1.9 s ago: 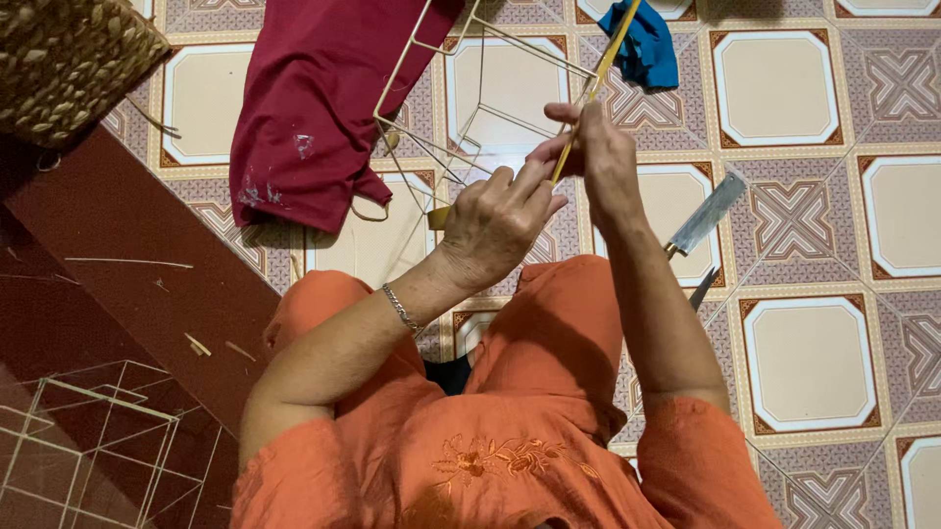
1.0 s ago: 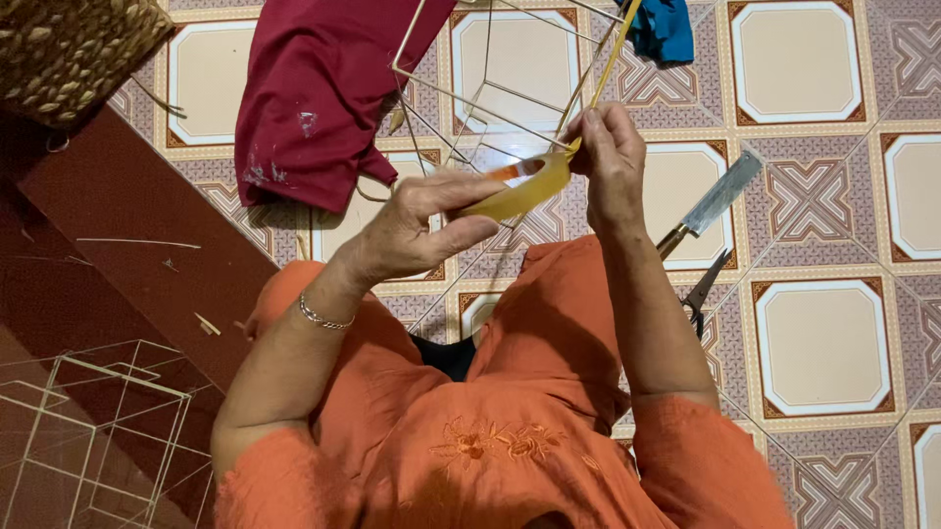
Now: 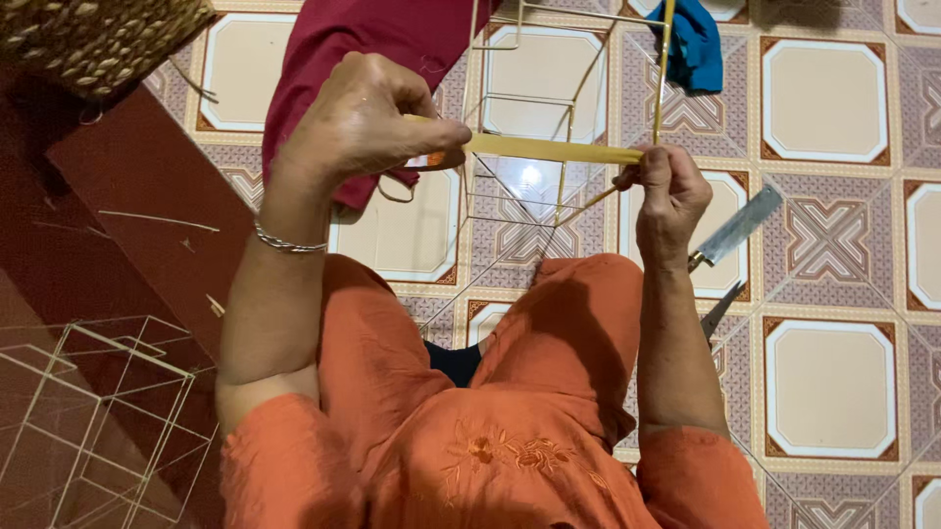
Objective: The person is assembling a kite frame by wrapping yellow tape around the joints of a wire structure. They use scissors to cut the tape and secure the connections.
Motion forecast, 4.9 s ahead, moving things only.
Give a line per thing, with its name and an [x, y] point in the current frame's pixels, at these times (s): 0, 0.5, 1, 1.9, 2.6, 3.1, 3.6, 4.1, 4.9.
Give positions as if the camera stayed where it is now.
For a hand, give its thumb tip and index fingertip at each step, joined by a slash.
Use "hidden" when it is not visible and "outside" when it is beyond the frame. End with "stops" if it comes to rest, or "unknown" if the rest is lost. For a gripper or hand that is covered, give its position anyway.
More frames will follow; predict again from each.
wire kite frame: [562, 96] [554, 95] [564, 97] [562, 90] [514, 94] [526, 94] [533, 94] [554, 107] [553, 96]
yellow tape roll: [412, 148] [405, 127] hidden hidden [554, 187] [574, 186] [581, 179] [494, 152] [359, 127]
left hand: [456, 128]/[429, 133] [456, 129]/[421, 124] [508, 150]/[490, 141] [542, 152]/[519, 163] [557, 201]/[581, 134] [547, 249]/[547, 219] [598, 198]/[591, 181] [478, 132]/[479, 144] [396, 104]/[356, 107]
right hand: [657, 151]/[635, 154] [654, 148]/[633, 155] [681, 118]/[652, 121] [681, 90]/[686, 90] [600, 152]/[589, 154] [654, 133]/[644, 150] [652, 157]/[647, 151] [690, 151]/[681, 146] [697, 141]/[686, 143]

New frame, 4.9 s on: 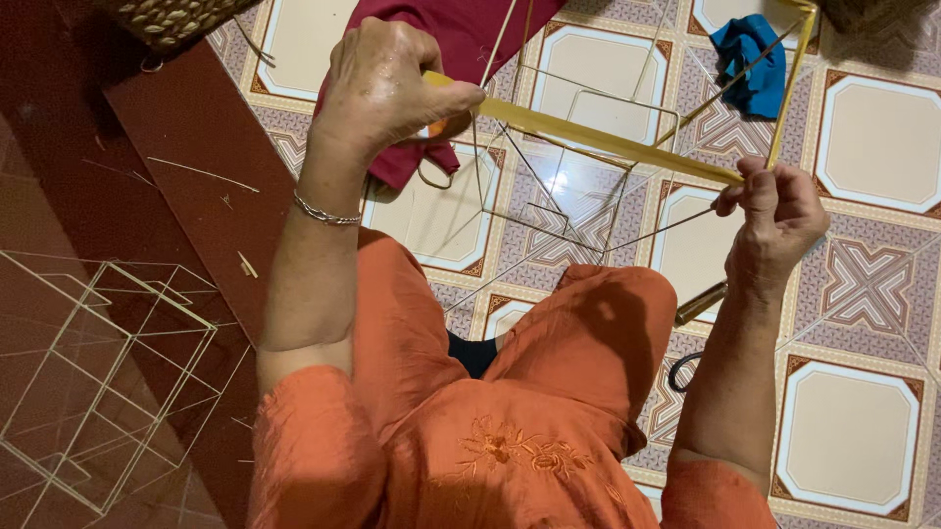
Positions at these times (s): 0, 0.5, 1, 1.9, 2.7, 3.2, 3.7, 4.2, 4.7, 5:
wire kite frame: [625, 106] [628, 109] [641, 105] [626, 96] [639, 102] [626, 105] [617, 106] [624, 106] [666, 119] [606, 117]
yellow tape roll: [426, 112] [442, 107] hidden hidden [492, 150] [465, 163] [464, 182] [475, 195] [590, 113] [703, 143]
left hand: [466, 94]/[427, 92] [490, 108]/[491, 83] [522, 140]/[502, 132] [519, 149]/[500, 138] [535, 177]/[533, 121] [470, 153]/[478, 130] [493, 165]/[490, 162] [504, 178]/[480, 168] [566, 151]/[573, 128] [721, 155]/[728, 139]
right hand: [763, 171]/[751, 172] [773, 171]/[760, 172] [784, 148]/[799, 128] [758, 113]/[764, 113] [570, 149]/[593, 151] [579, 151]/[605, 164] [559, 145]/[562, 135] [513, 155]/[539, 168] [738, 44]/[731, 73] [797, 123]/[797, 154]

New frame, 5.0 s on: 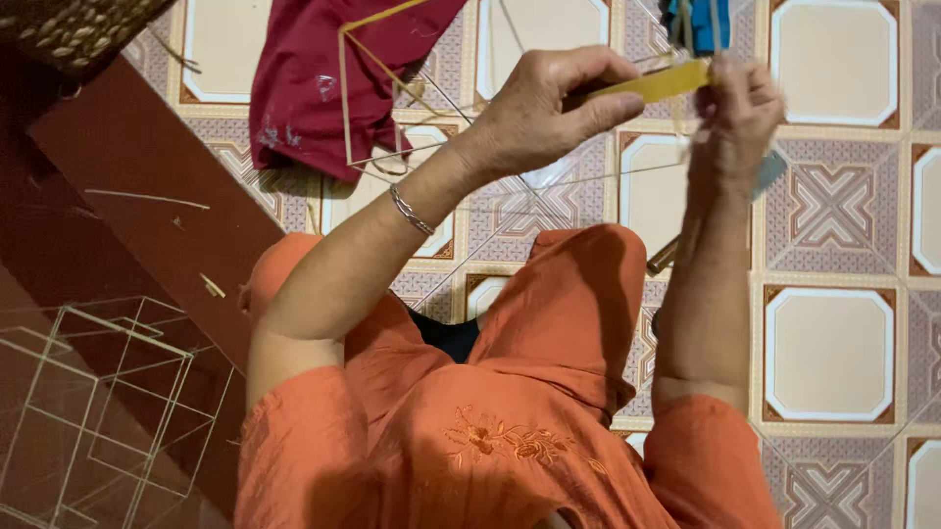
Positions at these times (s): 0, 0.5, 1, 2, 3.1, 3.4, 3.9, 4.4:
wire kite frame: [529, 81] [513, 76] [513, 92] [522, 96] [541, 97] [537, 94] [537, 100] [542, 101]
yellow tape roll: [617, 96] [585, 147] [462, 157] [330, 157] [323, 156] [335, 163] [340, 174] [365, 182]
left hand: [637, 105]/[642, 87] [609, 144]/[584, 152] [477, 133]/[461, 149] [374, 144]/[324, 146] [387, 151]/[380, 149] [404, 170]/[409, 164] [406, 188]/[403, 189] [429, 190]/[425, 190]
right hand: [716, 58]/[721, 91] [672, 132]/[668, 145] [667, 138]/[673, 132] [684, 123]/[693, 124] [702, 116]/[711, 124] [684, 108]/[693, 118] [621, 124]/[626, 126] [552, 145]/[556, 142]

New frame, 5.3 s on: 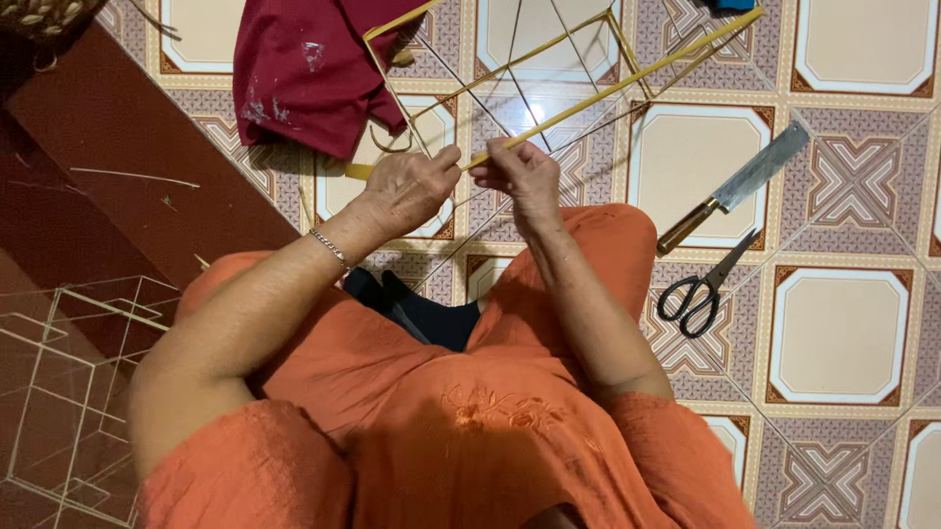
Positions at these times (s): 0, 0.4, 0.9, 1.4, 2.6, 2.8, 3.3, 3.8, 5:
wire kite frame: [551, 66] [549, 68] [551, 68] [549, 62] [533, 50] [538, 41] [577, 19] outside outside
yellow tape roll: [378, 175] [384, 193] [382, 196] [389, 194] [397, 191] [417, 186] [459, 86] [607, 26] [322, 54]
left hand: [444, 178]/[440, 182] [446, 173]/[436, 178] [450, 167]/[435, 166] [432, 168]/[427, 154] [389, 178]/[396, 189] [418, 173]/[417, 190] [403, 92]/[432, 99] outside/[600, 0] [385, 27]/[332, 23]
right hand: [495, 144]/[490, 145] [588, 88]/[569, 96] [517, 123]/[497, 132] [482, 135]/[471, 151] [422, 160]/[434, 158] [422, 146]/[442, 148] outside outside/[763, 18] [736, 10]/[741, 19]

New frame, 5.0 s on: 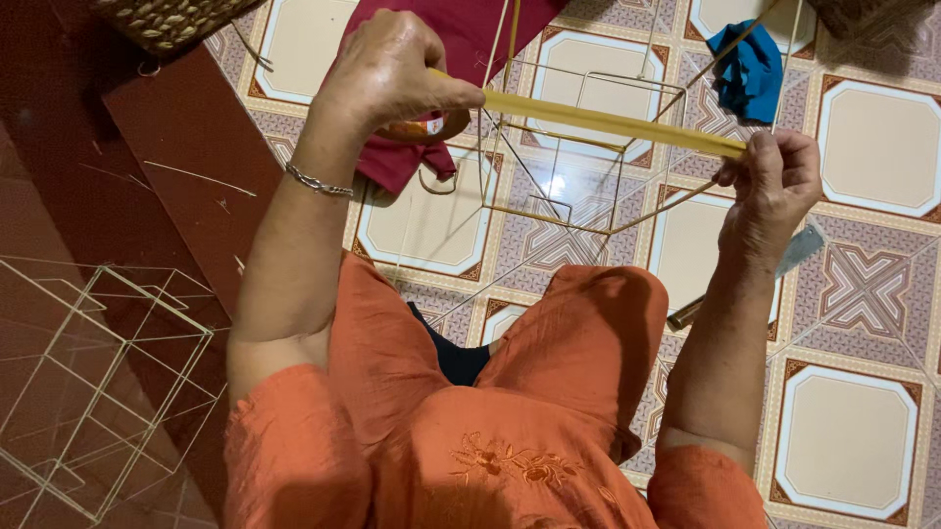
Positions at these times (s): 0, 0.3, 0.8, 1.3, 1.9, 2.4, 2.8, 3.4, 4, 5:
wire kite frame: [625, 100] [624, 101] [629, 97] [633, 97] [643, 98] [629, 104] [629, 104] [629, 104] [638, 109] [647, 101]
yellow tape roll: [418, 112] [425, 107] [414, 85] [424, 84] [503, 144] [503, 156] hidden hidden [500, 169] [526, 190]
left hand: [473, 100]/[431, 90] [480, 98]/[455, 73] [519, 104]/[486, 98] [515, 79]/[510, 86] [538, 146]/[527, 141] [547, 175]/[543, 158] [549, 172]/[553, 152] [549, 157]/[534, 150] [501, 183]/[515, 103] [517, 184]/[501, 209]
right hand: [763, 135]/[767, 143] [765, 133]/[770, 142] [734, 128]/[749, 129] [758, 115]/[756, 124] [781, 114]/[809, 121] [693, 113]/[679, 120] [661, 120]/[656, 105] [657, 124]/[618, 147] [538, 156]/[549, 154] [568, 112]/[579, 129]

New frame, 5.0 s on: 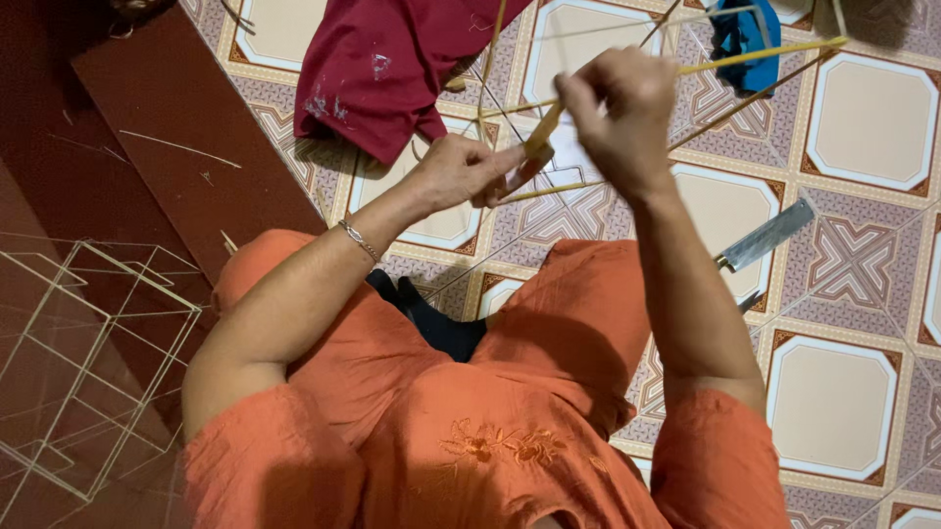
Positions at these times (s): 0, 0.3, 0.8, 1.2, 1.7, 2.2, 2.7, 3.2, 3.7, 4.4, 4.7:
wire kite frame: [654, 62] [665, 81] [607, 84] [606, 96] [606, 101] [618, 95] [617, 97] [638, 101] [633, 96] stops
yellow tape roll: [523, 162] [591, 83] [691, 148] [612, 147] [501, 122] [404, 118] [401, 107] [432, 117] [437, 137] [449, 148] [452, 156]
left hand: [514, 155]/[497, 182] [543, 105]/[552, 109] [674, 141]/[683, 144] [634, 118]/[608, 140] [507, 90]/[500, 105] [450, 107]/[404, 99] [456, 106]/[426, 88] [491, 130]/[482, 130] [502, 153]/[500, 154] [507, 163]/[505, 160] [521, 175]/[511, 161]
right hand: [570, 75]/[581, 94] outside/[758, 6] [782, 129]/[780, 144] [760, 150]/[764, 153] [768, 155]/[771, 160] [771, 151]/[770, 160] [772, 149]/[769, 159] [810, 125]/[805, 147] [809, 124]/[789, 139] [679, 118]/[667, 119] [650, 125]/[634, 130]

